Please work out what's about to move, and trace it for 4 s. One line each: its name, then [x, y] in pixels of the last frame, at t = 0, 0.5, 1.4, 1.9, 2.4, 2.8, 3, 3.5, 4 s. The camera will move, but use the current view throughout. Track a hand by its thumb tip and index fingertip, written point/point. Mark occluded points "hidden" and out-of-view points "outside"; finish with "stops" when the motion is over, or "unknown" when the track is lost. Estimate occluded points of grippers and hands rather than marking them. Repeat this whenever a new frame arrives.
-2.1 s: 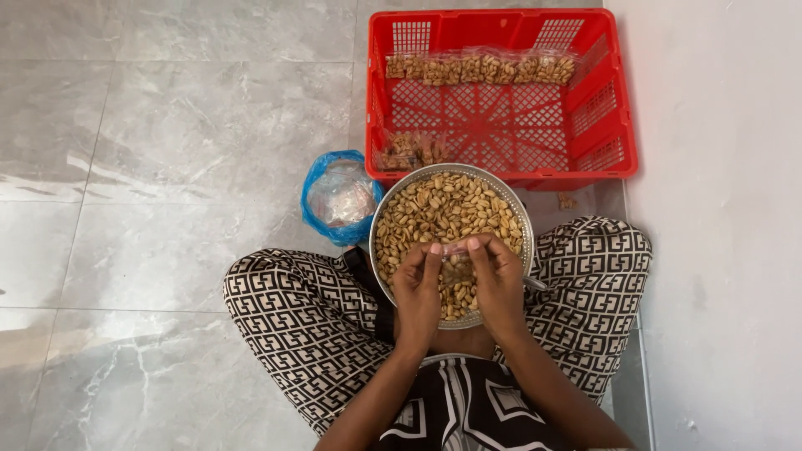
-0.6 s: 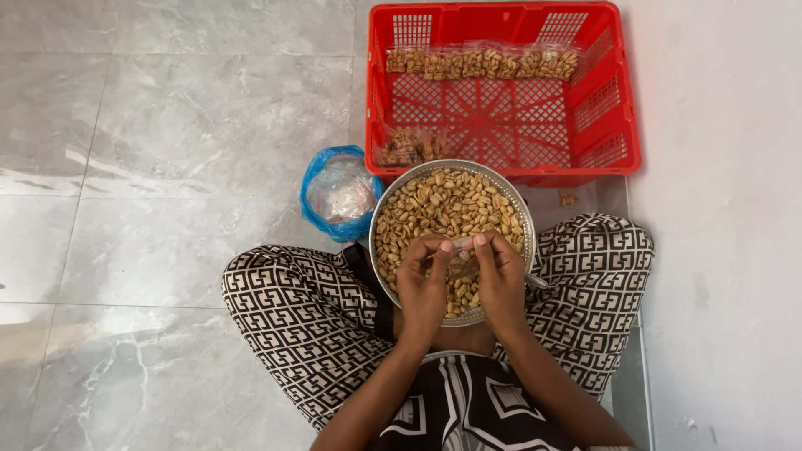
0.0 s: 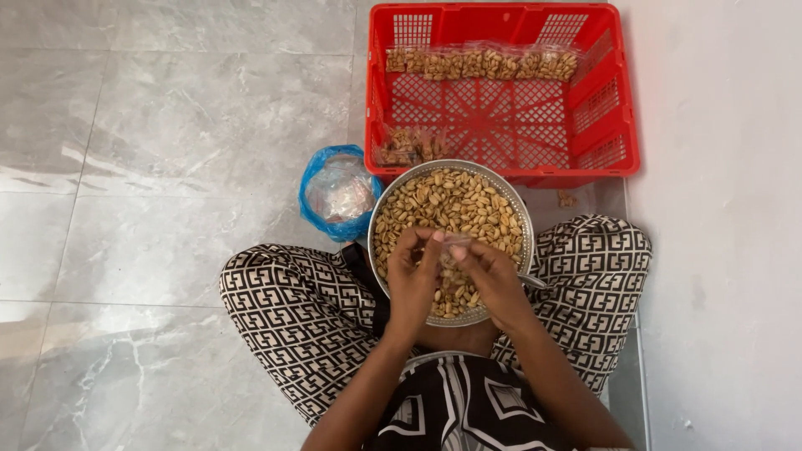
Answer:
small clear packet of peanuts: [454, 256] [459, 255] [442, 243] [463, 253] [457, 255] [457, 253] [457, 252] [451, 252] [446, 251]
left hand: [440, 235]/[446, 241] [452, 234]/[448, 241] [436, 216]/[434, 226] [453, 234]/[453, 236] [452, 236]/[450, 241] [449, 236]/[447, 240] [449, 234]/[447, 241] [447, 232]/[445, 237] [440, 227]/[437, 230]
right hand: [455, 246]/[439, 252] [438, 262]/[437, 289] [434, 264]/[448, 219] [440, 252]/[422, 275] [440, 273]/[423, 280] [439, 275]/[420, 283] [441, 274]/[421, 286] [443, 258]/[412, 267] [433, 278]/[428, 296]

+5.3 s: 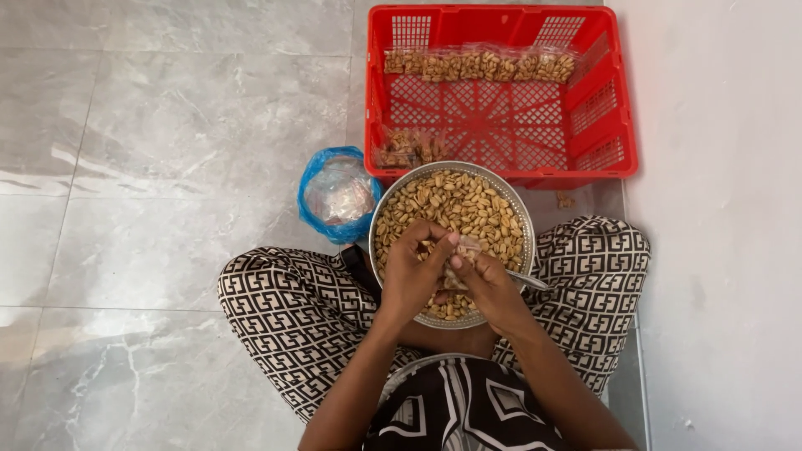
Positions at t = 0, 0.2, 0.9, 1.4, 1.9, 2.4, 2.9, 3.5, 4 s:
left hand: [448, 232]/[453, 241] [450, 234]/[453, 240] [459, 239]/[473, 249] [475, 246]/[472, 252] [458, 243]/[474, 251] [448, 239]/[467, 247] [439, 240]/[444, 222] [458, 243]/[450, 227] [445, 239]/[445, 223]
right hand: [449, 247]/[429, 272] [446, 276]/[430, 267] [484, 240]/[478, 247] [488, 244]/[478, 254] [465, 247]/[469, 251] [489, 238]/[478, 232] [465, 248]/[468, 233] [467, 241]/[461, 245] [464, 234]/[460, 238]

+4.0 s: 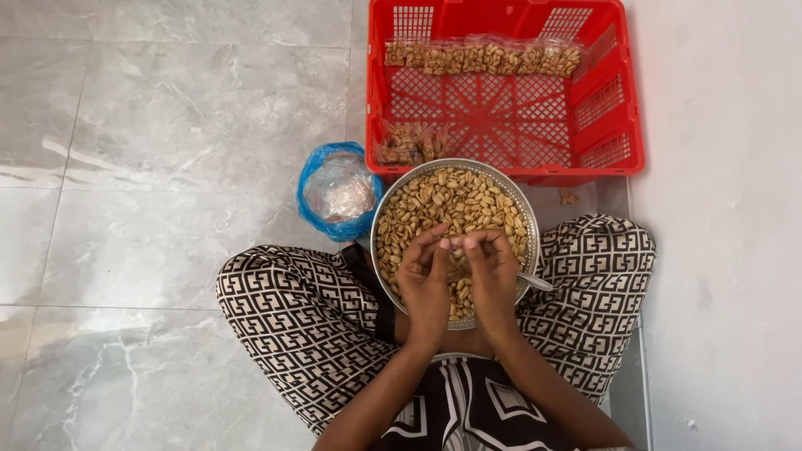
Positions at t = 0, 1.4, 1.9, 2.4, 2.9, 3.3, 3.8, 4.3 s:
small clear packet of peanuts: [457, 256] [469, 107] [430, 72] [412, 63] [414, 62] [415, 71] stops
left hand: [448, 241]/[447, 224] [285, 189]/[281, 177] [282, 180]/[284, 168] [286, 174]/[287, 163] [288, 176]/[289, 166] [291, 175]/[293, 166] [311, 192]/[310, 177] [354, 222]/[356, 210]
right hand: [466, 236]/[462, 240] [464, 92]/[466, 88] [432, 61]/[431, 59] [421, 49]/[417, 47] [422, 46]/[419, 44] [437, 51]/[428, 30] [545, 149]/[540, 134] [590, 231]/[587, 213]

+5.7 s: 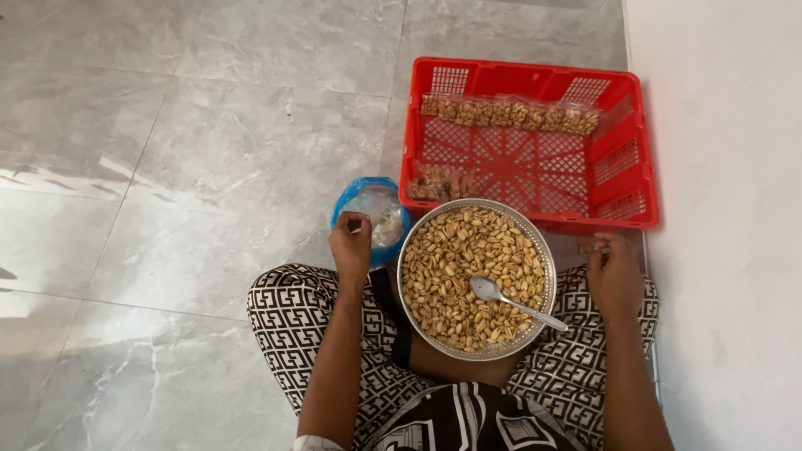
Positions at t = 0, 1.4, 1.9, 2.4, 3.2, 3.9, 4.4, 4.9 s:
small empty clear zip bag: [360, 229] [362, 214] [356, 226] [359, 223] [461, 235] [506, 245] [496, 250] [504, 256]
left hand: [362, 220]/[365, 219] [361, 204]/[360, 207] [348, 210]/[349, 210] [353, 210]/[355, 210] [471, 216]/[469, 214] [507, 269]/[498, 257] [464, 251]/[474, 260] [514, 262]/[503, 251]
right hand: [601, 250]/[600, 239] [605, 234]/[594, 226] [540, 246]/[547, 244] [543, 237]/[548, 247] [550, 216]/[535, 211] [530, 231]/[527, 237] [528, 249]/[516, 251] [515, 255]/[517, 255]

